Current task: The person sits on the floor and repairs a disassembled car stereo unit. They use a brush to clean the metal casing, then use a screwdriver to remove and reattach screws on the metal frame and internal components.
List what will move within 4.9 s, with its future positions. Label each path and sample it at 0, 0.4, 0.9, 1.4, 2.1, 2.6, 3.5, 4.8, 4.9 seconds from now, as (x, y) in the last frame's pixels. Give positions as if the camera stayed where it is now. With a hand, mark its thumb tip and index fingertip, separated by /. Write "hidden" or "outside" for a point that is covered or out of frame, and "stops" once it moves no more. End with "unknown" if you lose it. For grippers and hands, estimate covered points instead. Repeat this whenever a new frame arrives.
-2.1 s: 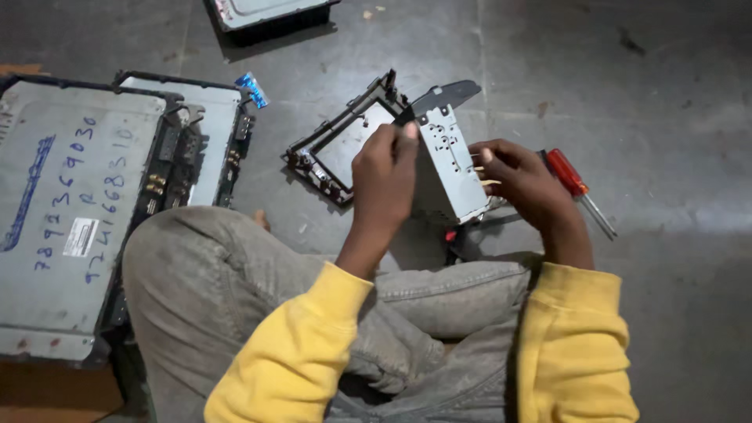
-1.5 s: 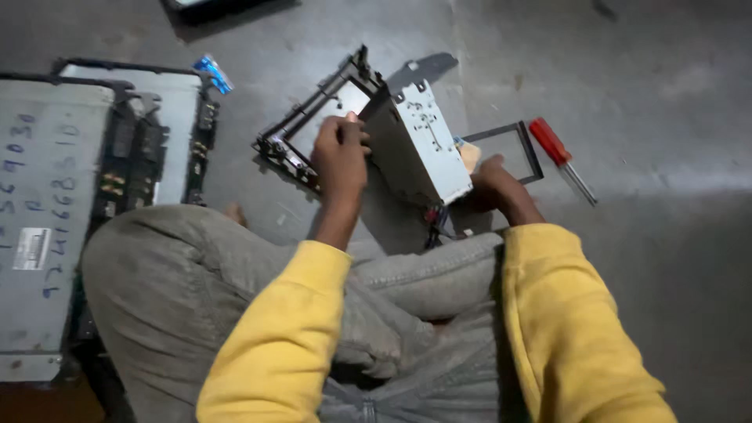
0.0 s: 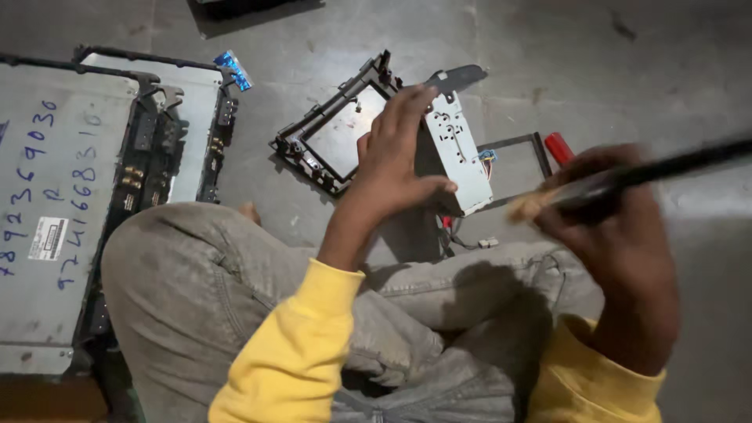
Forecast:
black-handled paint brush: (623, 180) (550, 61) (525, 91) (566, 140) (560, 106) (560, 134) (564, 153) stops
perforated metal mounting bracket: hidden hidden hidden hidden hidden hidden hidden (583, 79) (562, 95)
metal car stereo unit: (444, 147) (448, 154) (440, 158) (444, 152) (437, 148) (436, 152) (443, 144) (450, 147) (465, 140)
left hand: (455, 192)/(436, 80) (432, 182)/(425, 95) (404, 140)/(407, 78) (402, 124)/(397, 84) (390, 112)/(383, 80) (388, 110)/(386, 85) (400, 101)/(393, 74) (469, 100)/(444, 52) (485, 123)/(467, 65)
right hand: (531, 214)/(577, 171) (470, 90)/(506, 52) (466, 94)/(497, 56) (516, 182)/(491, 156) (510, 88)/(496, 95) (552, 142)/(567, 136) (492, 143)/(482, 126) (561, 102)/(587, 102) (554, 121)/(563, 125)

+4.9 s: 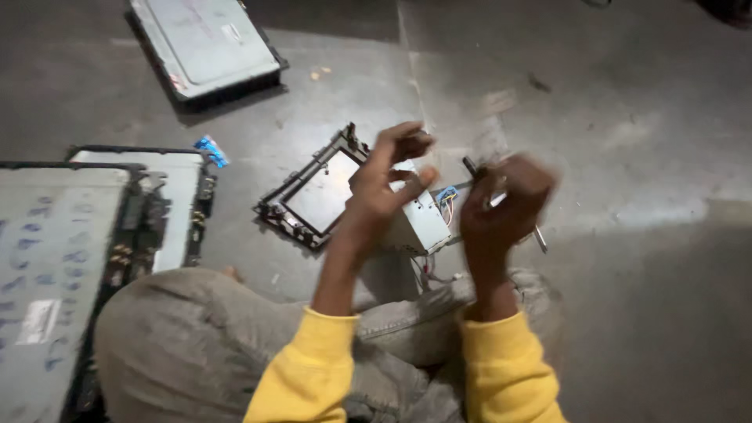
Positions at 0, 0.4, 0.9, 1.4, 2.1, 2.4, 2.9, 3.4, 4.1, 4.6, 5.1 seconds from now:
perforated metal mounting bracket: (496, 147) (415, 178) (438, 179) (438, 188) (433, 179) (433, 177) (430, 179) (425, 176) (426, 178) stops
left hand: (435, 174)/(418, 127) (395, 159)/(396, 126) (440, 197)/(436, 141) (403, 178)/(418, 157) (405, 166)/(399, 156) (404, 163)/(400, 158) (403, 162)/(394, 156) (400, 162)/(393, 156) (401, 162)/(393, 158) (412, 163)/(396, 132) (415, 164)/(401, 134)
right hand: (494, 168)/(499, 171) (458, 188)/(465, 175) (461, 187)/(459, 177) (469, 192)/(469, 189) (466, 183)/(467, 178) (465, 182)/(462, 178) (460, 184)/(460, 175) (458, 183)/(460, 172) (458, 183)/(458, 178) (455, 182)/(456, 178) (450, 187)/(451, 179)

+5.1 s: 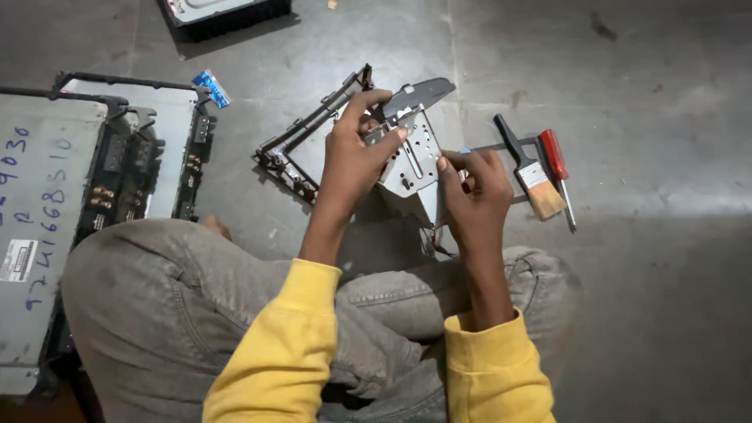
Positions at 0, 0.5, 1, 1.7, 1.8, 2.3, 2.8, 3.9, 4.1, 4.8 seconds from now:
perforated metal mounting bracket: (410, 156) (409, 155) (407, 166) (410, 163) (413, 164) (410, 170) (408, 170) (409, 168) (408, 168) (401, 171)
left hand: (402, 133)/(388, 97) (400, 133)/(385, 98) (400, 141)/(383, 109) (401, 136)/(385, 105) (404, 138)/(389, 107) (403, 141)/(389, 109) (402, 142)/(388, 111) (401, 143)/(385, 112) (402, 142)/(388, 108) (370, 180)/(377, 111)
right hand: (443, 162)/(444, 151) (443, 161)/(446, 152) (374, 240)/(382, 240) (401, 279)/(401, 266) (450, 223)/(454, 210) (435, 192)/(443, 185) (435, 196)/(438, 182) (429, 193)/(428, 184) (431, 193)/(433, 186) (430, 187)/(436, 178)

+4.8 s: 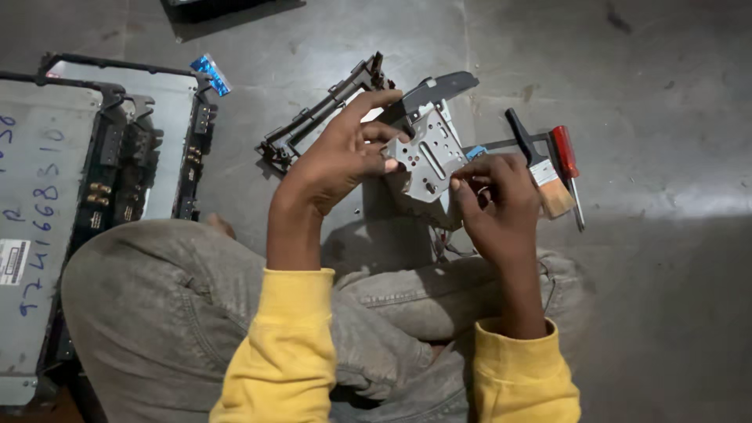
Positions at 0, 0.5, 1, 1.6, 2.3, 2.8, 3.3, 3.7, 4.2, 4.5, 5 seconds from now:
perforated metal mounting bracket: (428, 161) (430, 151) (448, 146) (454, 139) (452, 146) stops
left hand: (395, 170)/(404, 96) (397, 145)/(394, 125) (417, 140)/(405, 126) (422, 135)/(413, 107) (418, 136)/(412, 108) (418, 138)/(409, 113) stops
right hand: (457, 179)/(464, 170) (455, 172)/(461, 160) (478, 162)/(490, 157) (474, 159)/(486, 153) (487, 159)/(495, 152) (492, 158)/(498, 154) (483, 166)/(493, 161) (450, 184)/(462, 175) (454, 185)/(458, 174) (457, 183)/(462, 169) (449, 187)/(467, 173)

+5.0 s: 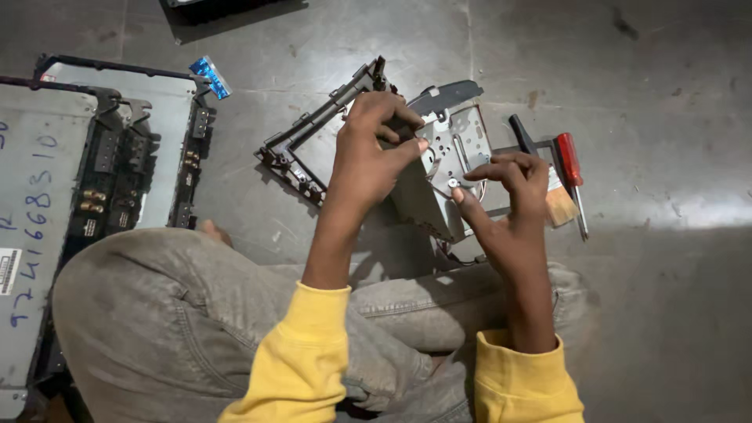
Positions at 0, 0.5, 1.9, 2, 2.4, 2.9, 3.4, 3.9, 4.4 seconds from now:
red-handled screwdriver: (575, 184) (575, 184) (575, 184) (587, 169) (622, 147) (584, 155) (549, 138) (550, 143) (535, 167)
right hand: (455, 193)/(473, 178) (457, 194)/(465, 178) (591, 186)/(596, 185) (582, 195)/(598, 190) (616, 164)/(614, 170) (487, 170)/(495, 160) (504, 171)/(515, 162) (491, 173)/(507, 165) (479, 178)/(495, 169)

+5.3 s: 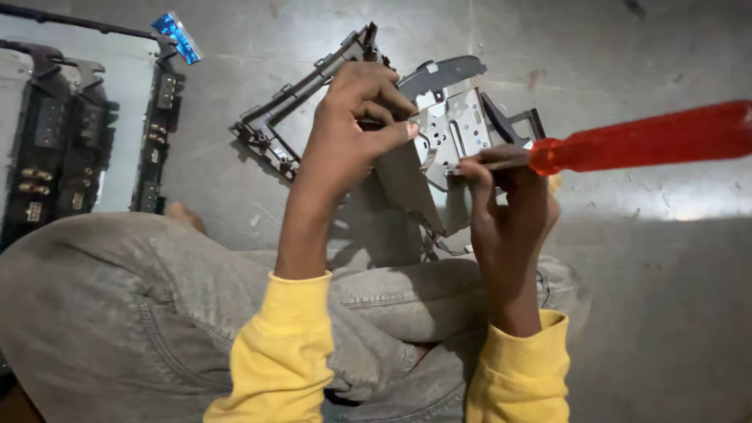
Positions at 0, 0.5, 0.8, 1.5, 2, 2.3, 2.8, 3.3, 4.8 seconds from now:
red-handled screwdriver: (593, 149) (567, 172) (561, 155) (722, 185) (536, 188) (566, 191) (623, 196) (659, 180) (676, 192)
perforated metal mounting bracket: (452, 140) (451, 139) (451, 143) (466, 174) stops
left hand: (413, 129)/(406, 105) (407, 131)/(401, 94) (414, 132)/(406, 111) outside/(742, 214) outside outside (358, 178)/(354, 197) (337, 184)/(339, 182) (480, 200)/(496, 146)
right hand: (473, 164)/(489, 153) (460, 166)/(470, 165) (465, 173)/(473, 171) (497, 165)/(500, 162) (504, 168)/(506, 164) (496, 168)/(496, 162) (507, 198)/(508, 197) (563, 176)/(543, 166) (555, 191)/(547, 186)

